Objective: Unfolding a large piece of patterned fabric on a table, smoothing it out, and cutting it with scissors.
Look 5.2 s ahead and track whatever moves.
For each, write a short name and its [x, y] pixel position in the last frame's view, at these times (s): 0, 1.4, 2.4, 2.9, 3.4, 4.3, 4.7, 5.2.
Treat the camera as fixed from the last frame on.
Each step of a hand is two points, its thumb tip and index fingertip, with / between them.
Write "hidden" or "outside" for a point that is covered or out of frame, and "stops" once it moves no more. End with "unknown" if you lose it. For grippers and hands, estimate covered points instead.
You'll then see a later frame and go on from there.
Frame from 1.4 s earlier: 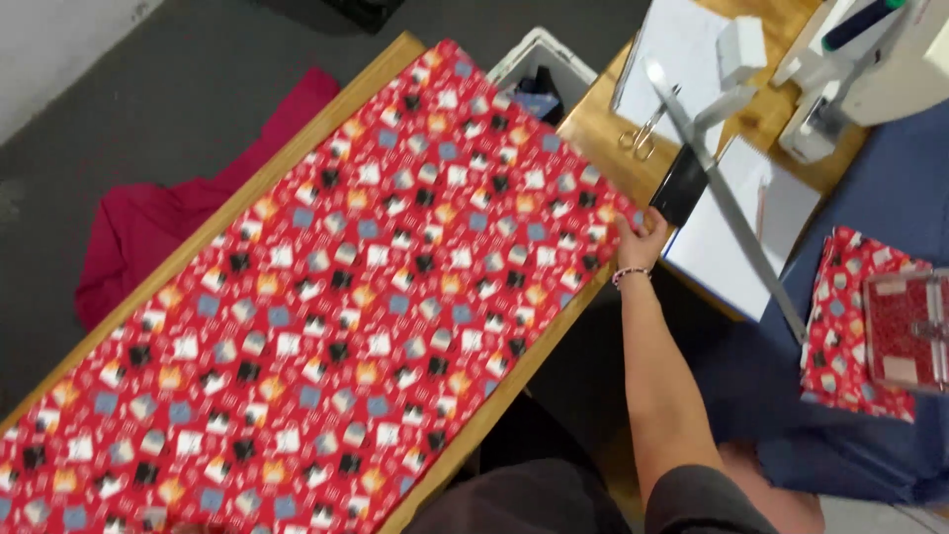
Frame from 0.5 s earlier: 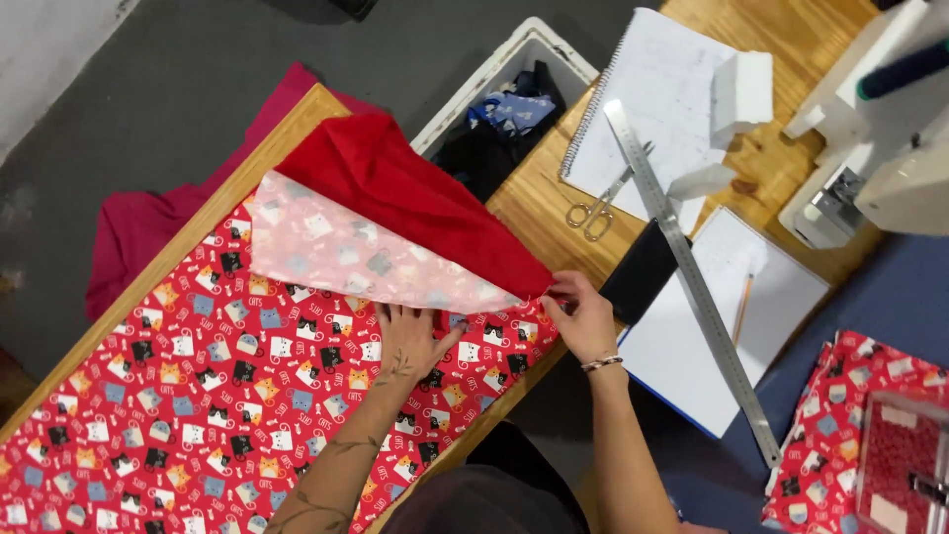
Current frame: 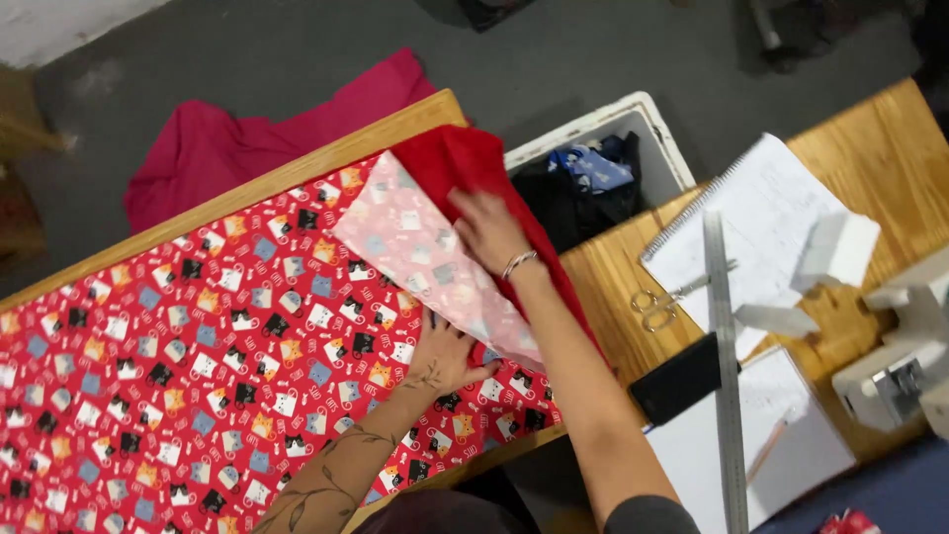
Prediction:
red cat-patterned fabric: [222, 378] [255, 386] [231, 373] [172, 447] stops
plain red fleece fabric: [474, 185] outside outside outside outside [61, 533] outside outside
left hand: [502, 368]/[490, 316] [374, 349]/[333, 308] outside outside outside outside outside outside
right hand: [462, 223]/[454, 193] [488, 132]/[517, 131] [345, 377]/[347, 336] outside outside outside outside outside

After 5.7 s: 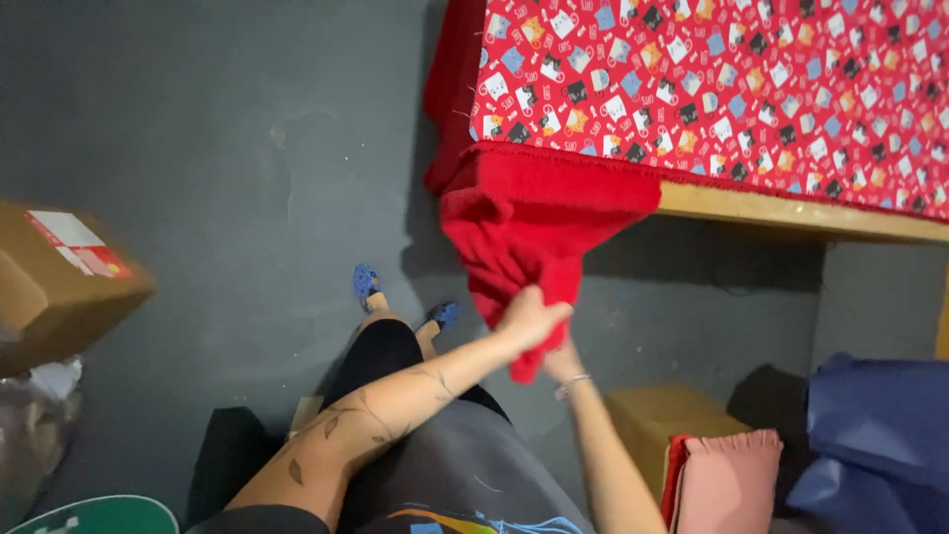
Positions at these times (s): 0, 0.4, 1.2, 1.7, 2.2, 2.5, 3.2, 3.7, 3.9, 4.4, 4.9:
red cat-patterned fabric: [734, 86] [734, 86] [734, 86] [734, 86] [734, 86] [734, 86] [734, 86] [734, 86] [734, 86] outside outside
plain red fleece fabric: [526, 230] [531, 250] [482, 204] [491, 166] [473, 195] [502, 217] stops
left hand: [570, 308]/[554, 305] [528, 328]/[537, 348] [337, 135]/[338, 128] [440, 32]/[439, 39] [476, 34]/[440, 15] [706, 119]/[736, 74] [828, 204]/[846, 160] outside outside outside outside
right hand: [555, 329]/[551, 313] [527, 247]/[506, 250] [601, 283]/[629, 257] [641, 207]/[668, 211] [669, 232]/[655, 243] [658, 270]/[658, 274] [795, 345]/[791, 343] outside/[948, 286] outside outside outside

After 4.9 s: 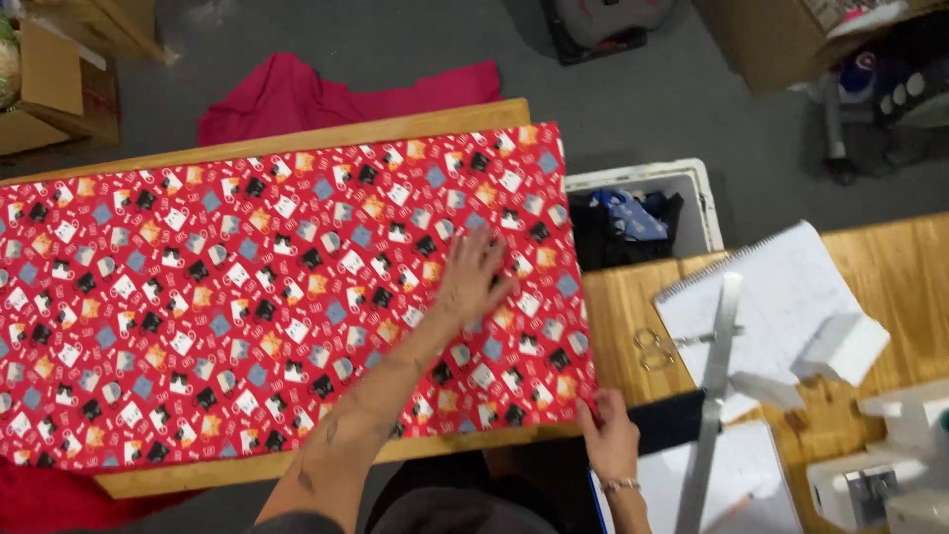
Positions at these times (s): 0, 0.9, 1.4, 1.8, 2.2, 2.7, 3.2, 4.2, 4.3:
red cat-patterned fabric: [282, 304] [368, 317] [378, 282] [373, 276] [376, 275] [363, 313] [376, 269] [351, 255] [346, 261]
left hand: [517, 284]/[508, 241] [502, 145]/[501, 143] [497, 122]/[493, 124] [497, 137]/[495, 138] [501, 138]/[497, 131] [507, 148]/[510, 135] [503, 144]/[512, 132] [576, 329]/[587, 279] [577, 336]/[586, 286]
right hand: [580, 407]/[594, 406] [560, 418]/[566, 437] [573, 423]/[580, 428] [568, 414]/[576, 432] [567, 416]/[577, 432] [563, 411]/[569, 426] [574, 417]/[589, 437] [584, 411]/[606, 405] [582, 404]/[608, 390]

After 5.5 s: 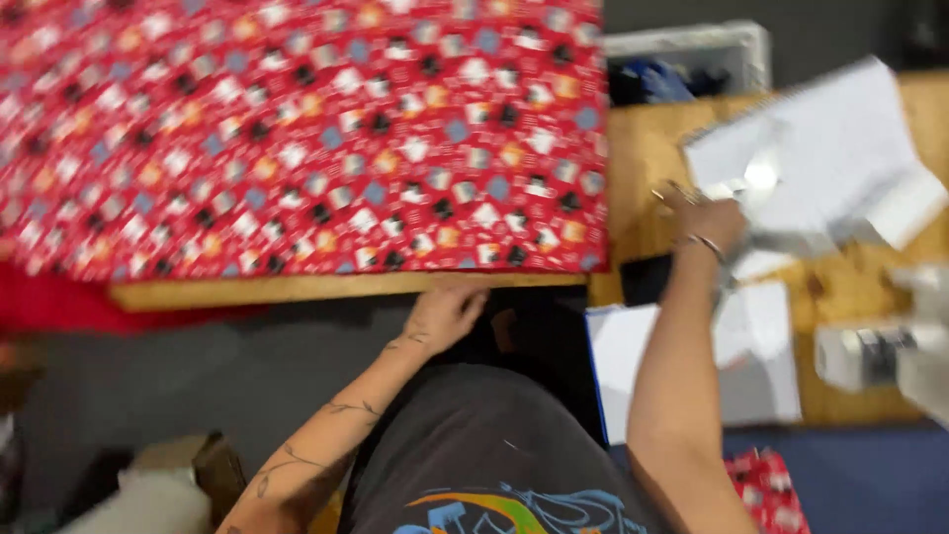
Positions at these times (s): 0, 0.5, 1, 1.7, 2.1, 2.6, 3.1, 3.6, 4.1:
plain red fleece fabric: [67, 304] [67, 304] [67, 304] [83, 288] [59, 334] [60, 345] [84, 330] [99, 304] [107, 297]
metal scissors: [703, 193] [710, 218] [352, 229] [195, 273] [174, 244] [171, 284] [135, 286] [122, 286] [115, 285]
right hand: [653, 194]/[694, 210] [671, 249]/[717, 261] [344, 263]/[353, 254] [208, 303]/[220, 290] [185, 269]/[191, 258] [161, 309]/[185, 289] [128, 313]/[151, 298] [119, 314]/[137, 300] [113, 310]/[128, 297]

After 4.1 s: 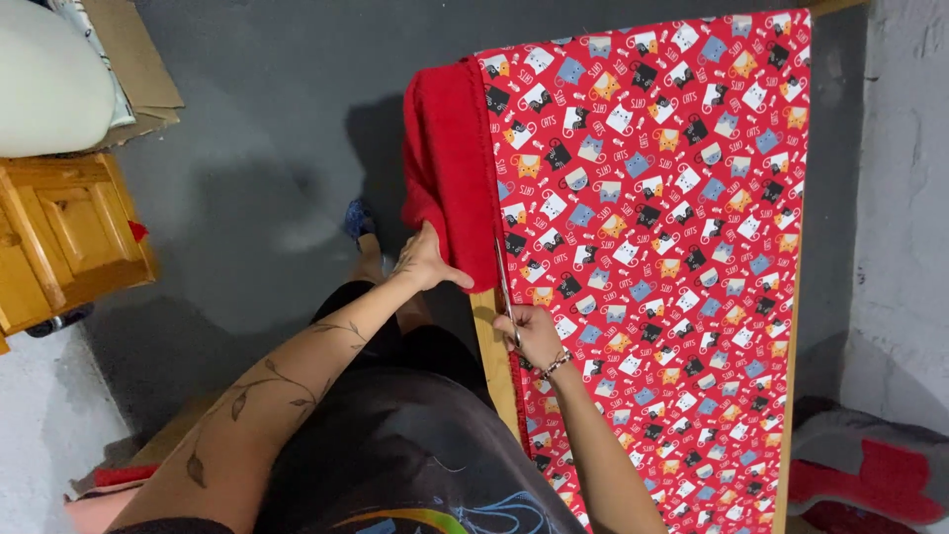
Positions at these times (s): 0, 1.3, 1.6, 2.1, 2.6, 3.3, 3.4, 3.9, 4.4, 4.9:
plain red fleece fabric: [449, 171] [445, 176] [445, 178] [443, 178] [442, 177] [398, 132] [403, 142] [436, 117] outside outside
metal scissors: [507, 292] [493, 190] [492, 173] [481, 131] [501, 207] [652, 365] [650, 390] [597, 338] [452, 148] [527, 201]
left hand: [475, 286]/[425, 220] [474, 286]/[431, 223] [475, 287]/[433, 225] [475, 289]/[433, 226] [469, 272]/[439, 240] [380, 137]/[352, 126] [399, 159]/[360, 137] [445, 199]/[429, 167] outside outside
right hand: [487, 314]/[506, 337] [479, 223]/[498, 251] [477, 205]/[495, 235] [469, 159]/[492, 193] [497, 240]/[510, 274] [596, 364]/[573, 377] [595, 370]/[572, 391] [540, 313]/[517, 332] [397, 178]/[395, 214] [457, 203]/[438, 236]

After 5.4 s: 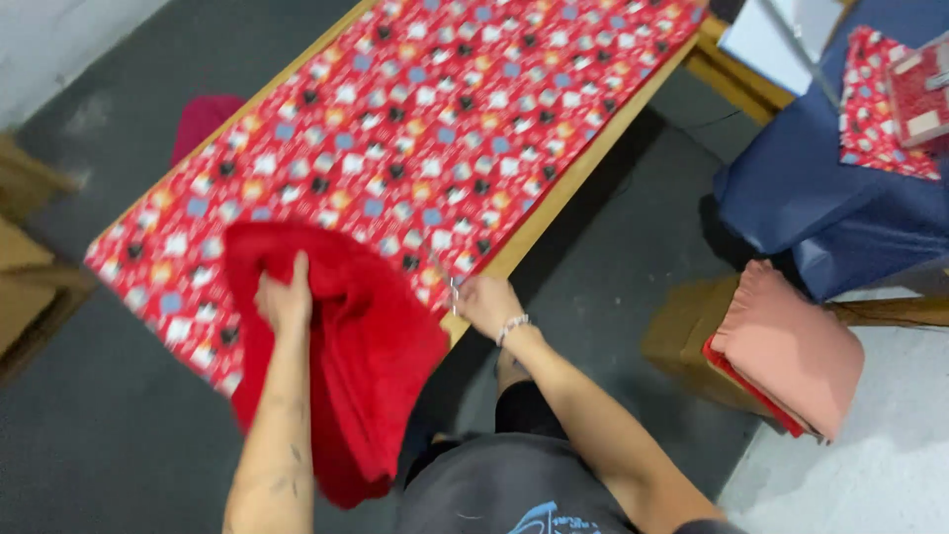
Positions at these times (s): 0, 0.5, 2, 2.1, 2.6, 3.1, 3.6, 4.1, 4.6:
red cat-patterned fabric: [415, 148] [415, 148] [491, 88] [491, 88] [486, 93] [471, 132] [479, 104] [480, 88] [462, 98]
plain red fleece fabric: [341, 356] [348, 252] hidden hidden hidden hidden hidden hidden hidden
metal scissors: [448, 279] [537, 116] [590, 10] stops
left hand: [294, 254]/[268, 270] [396, 199]/[347, 198] outside outside outside outside outside outside outside
right hand: [454, 301]/[460, 305] [541, 156]/[540, 160] outside outside outside outside outside outside [662, 0]/outside

